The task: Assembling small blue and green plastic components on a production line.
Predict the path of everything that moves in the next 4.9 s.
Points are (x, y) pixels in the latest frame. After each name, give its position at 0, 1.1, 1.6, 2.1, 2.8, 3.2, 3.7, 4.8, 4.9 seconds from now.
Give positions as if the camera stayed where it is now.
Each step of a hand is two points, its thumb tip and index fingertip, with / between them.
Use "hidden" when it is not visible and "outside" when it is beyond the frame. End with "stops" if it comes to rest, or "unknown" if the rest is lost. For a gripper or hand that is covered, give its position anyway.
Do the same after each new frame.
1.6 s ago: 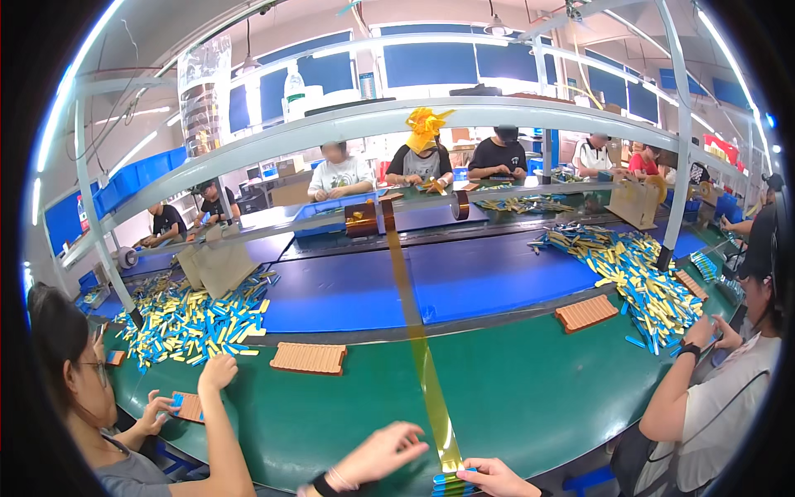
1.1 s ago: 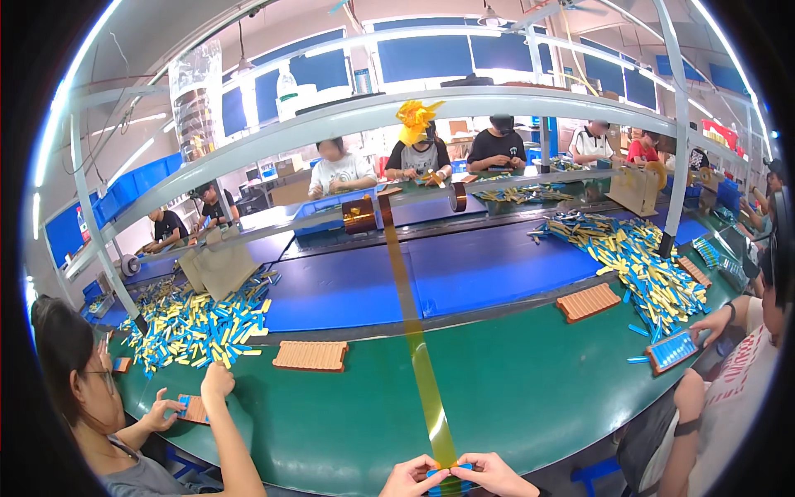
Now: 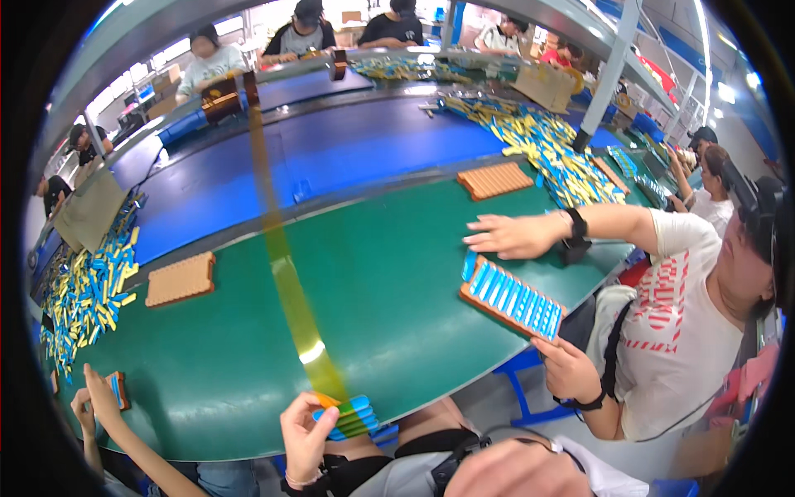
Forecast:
amber tape strip with blue pieces: (348, 417) (335, 422) (272, 445) (303, 441) (402, 439) (391, 443) (393, 432) (371, 414) (370, 414)
orange grooved tray: (512, 301) (470, 292) (389, 364) (297, 364) (297, 364) (330, 389) (338, 365) (320, 371) (320, 371)
left hand: (324, 413)/(320, 407) (322, 415)/(317, 409) (251, 431)/(255, 424) (294, 435)/(289, 434) (329, 425)/(284, 407) (371, 458)/(326, 424) (375, 440)/(333, 403) (362, 443)/(375, 422) (363, 444)/(376, 421)
right hand: outside (490, 350)/(531, 287) (410, 435)/(451, 366) (315, 445)/(316, 426) (407, 436)/(405, 433) (397, 431)/(402, 416) (403, 417)/(418, 401) (385, 392)/(396, 374) (375, 398)/(384, 378)

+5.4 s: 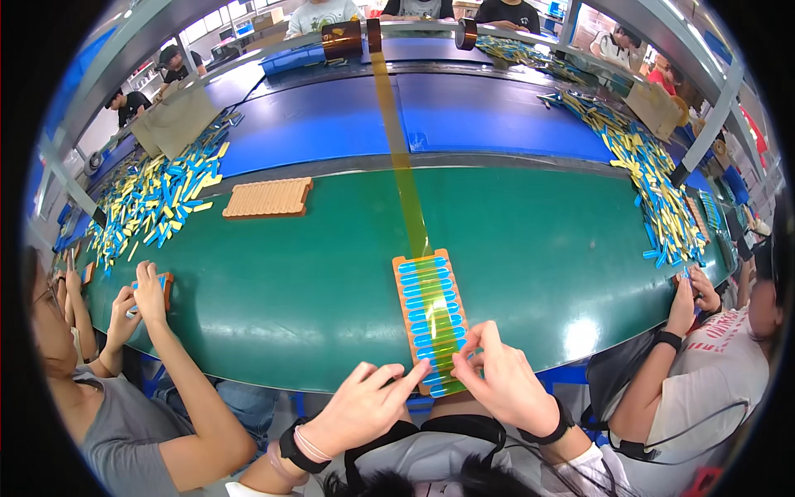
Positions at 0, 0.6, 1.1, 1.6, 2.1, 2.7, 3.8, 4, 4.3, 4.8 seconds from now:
amber tape strip with blue pieces: (441, 370) (438, 325) (441, 325) (410, 303) (366, 334) (393, 327) (429, 381) (427, 372) stops
orange grooved tray: (432, 322) (432, 322) (432, 322) (432, 322) (521, 256) (605, 186) stops
left hand: (403, 395)/(425, 357) (412, 174)/(421, 182) (412, 206)/(413, 209) (371, 143)/(371, 133) (329, 259)/(351, 259) (380, 262)/(388, 270) (408, 429)/(420, 434) (411, 379)/(419, 379) (404, 353)/(411, 356) (404, 368)/(411, 371)
right hand: (459, 360)/(475, 345) (445, 359)/(463, 335) (431, 222)/(444, 202) (474, 288)/(487, 250) (493, 276)/(463, 236) (476, 235)/(472, 234) (442, 370)/(437, 371) (442, 359)/(435, 362) stops

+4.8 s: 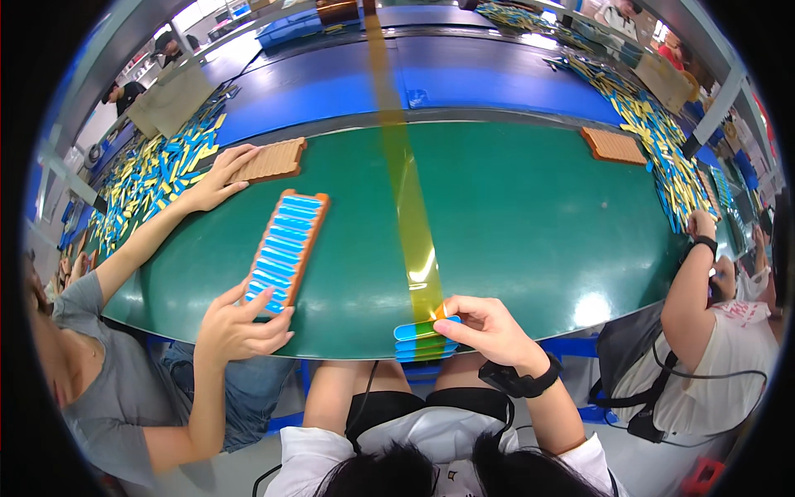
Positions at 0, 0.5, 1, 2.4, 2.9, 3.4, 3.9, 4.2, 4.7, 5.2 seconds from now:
amber tape strip with blue pieces: (426, 339) (463, 319) (457, 317) (438, 334) (447, 336) (436, 392) (455, 386) (454, 378) (445, 369) (448, 361)
orange grooved tray: (286, 252) (286, 252) (286, 252) (355, 229) (387, 259) (403, 270) (424, 298) (435, 288) (427, 284) (427, 284)
left hand: (407, 336)/(414, 340) (417, 310)/(423, 307) (417, 324)/(417, 321) (339, 295)/(284, 242) (374, 325)/(324, 281) (395, 341)/(376, 303) (426, 389)/(401, 344) (427, 380)/(406, 332) (410, 366)/(421, 339) (415, 371)/(440, 350)
right hand: (439, 327)/(435, 330) (478, 298)/(477, 303) (485, 311)/(464, 297) (449, 324)/(450, 322) (459, 319)/(458, 322) (447, 393)/(452, 396) (469, 378)/(483, 358) (474, 368)/(495, 358) (465, 364)/(489, 358) (480, 363)/(498, 354)

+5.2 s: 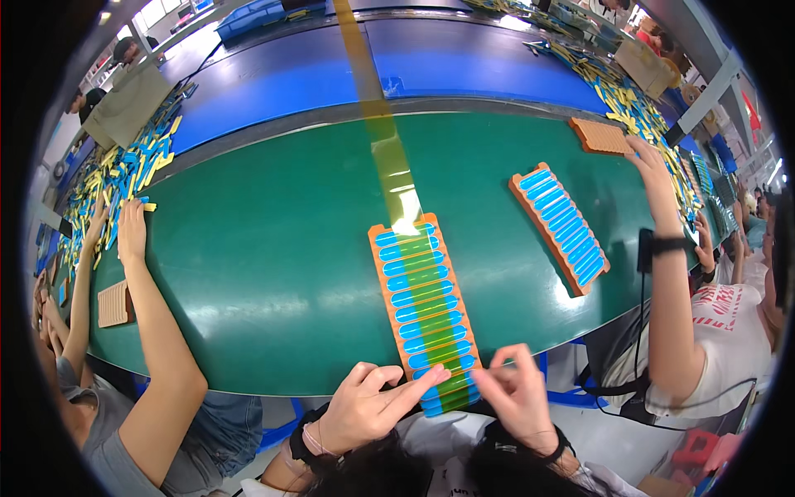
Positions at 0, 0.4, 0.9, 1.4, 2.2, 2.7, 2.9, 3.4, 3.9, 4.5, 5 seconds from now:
amber tape strip with blue pieces: (447, 379) (438, 360) (429, 322) (424, 307) (424, 303) (449, 289) (440, 289) (438, 297) (419, 307) (367, 314) (340, 324)
orange grooved tray: (424, 302) (424, 302) (424, 302) (424, 302) (424, 302) (424, 302) (400, 317) (245, 188) (236, 182) stops
orange grooved tray: (559, 229) (559, 229) (559, 229) (559, 229) (559, 229) (559, 229) (559, 229) (559, 229) (559, 229) (523, 270) (366, 244)
left hand: (412, 393)/(438, 371) (412, 394)/(430, 354) (393, 169)/(337, 136) (399, 129)/(408, 143) (380, 151)/(385, 161) (335, 142)/(331, 111) (400, 258)/(426, 243) (217, 185)/(217, 163) (392, 217)/(415, 218) (330, 229)/(354, 229) (300, 243)/(309, 246)
right hand: (479, 376)/(498, 365) (457, 352)/(475, 331) (457, 353)/(475, 334) (437, 367)/(455, 333) (413, 179)/(430, 158) (450, 185)/(435, 198) (445, 177)/(436, 196) (458, 194)/(441, 210) (556, 257)/(582, 204) (529, 348)/(585, 279) (387, 311)/(403, 258)

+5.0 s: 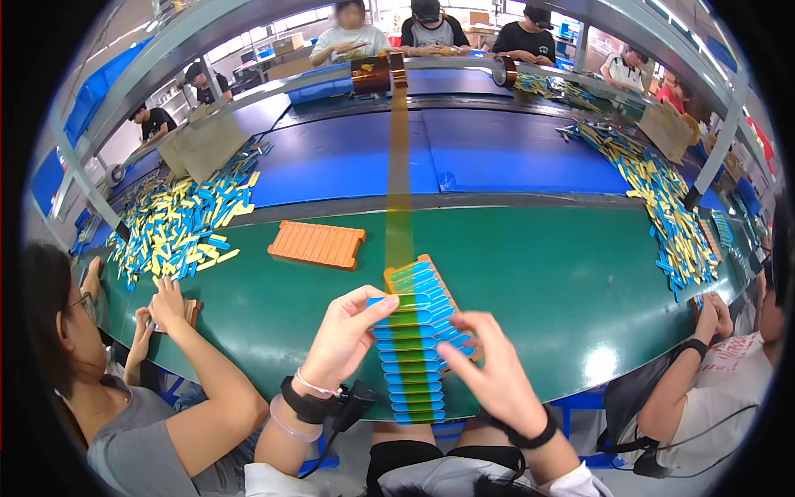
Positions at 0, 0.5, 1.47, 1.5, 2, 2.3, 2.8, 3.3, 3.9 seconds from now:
amber tape strip with blue pieces: (409, 358) (469, 403) (504, 433) (502, 435) (482, 439) (479, 432) (479, 427) (476, 395) (472, 359)
orange grooved tray: (431, 306) (435, 312) (436, 315) (435, 315) (453, 374) (466, 361) (469, 354) stops
left hand: (388, 299)/(393, 302) (464, 405)/(466, 403) (448, 375)/(422, 339) (443, 374)/(418, 341) (454, 448)/(429, 408) (459, 437)/(440, 391) (453, 425)/(462, 396) (450, 427)/(482, 414) (453, 252)/(427, 230)
right hand: (442, 353)/(457, 318) (480, 402)/(474, 401) (511, 434)/(511, 428) (509, 435)/(509, 429) (500, 427)/(505, 415) (497, 422)/(512, 413) (498, 416)/(516, 412) (531, 395)/(543, 389) (488, 395)/(503, 378)

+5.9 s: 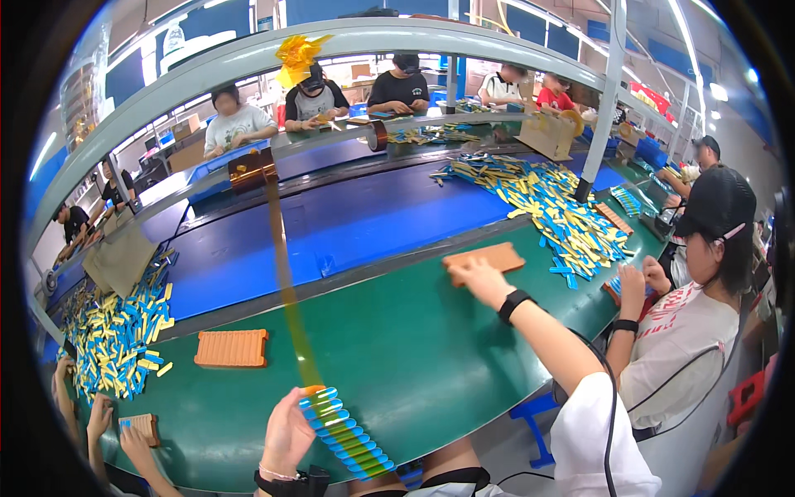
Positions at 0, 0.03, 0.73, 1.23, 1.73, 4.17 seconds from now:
amber tape strip with blue pieces: (344, 432) (346, 433) (353, 433) (388, 467) (389, 463) (391, 460)
left hand: (289, 383)/(319, 386) (295, 385)/(324, 387) (326, 394)/(327, 402) (385, 464)/(383, 465) (385, 462)/(379, 461) unknown
right hand: (459, 285)/(446, 277) (471, 277)/(459, 268) (334, 392)/(341, 401) (396, 455)/(397, 458) (399, 460)/(398, 455) (400, 461)/(401, 456)

